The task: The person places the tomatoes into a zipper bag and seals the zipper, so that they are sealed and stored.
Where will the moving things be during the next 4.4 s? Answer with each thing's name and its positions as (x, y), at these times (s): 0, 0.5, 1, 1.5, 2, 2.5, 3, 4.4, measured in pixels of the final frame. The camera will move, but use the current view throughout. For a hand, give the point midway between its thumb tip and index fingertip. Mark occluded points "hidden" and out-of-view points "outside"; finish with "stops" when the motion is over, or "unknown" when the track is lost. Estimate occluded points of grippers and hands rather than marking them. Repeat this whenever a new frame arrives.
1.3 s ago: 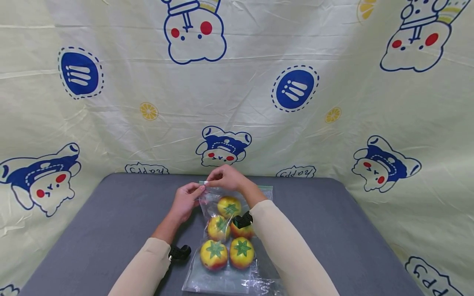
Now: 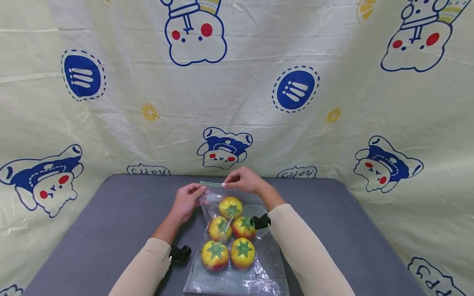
right hand: (233, 187) (243, 187) (252, 188) (261, 188) (265, 186) (271, 184) (278, 184) (275, 187)

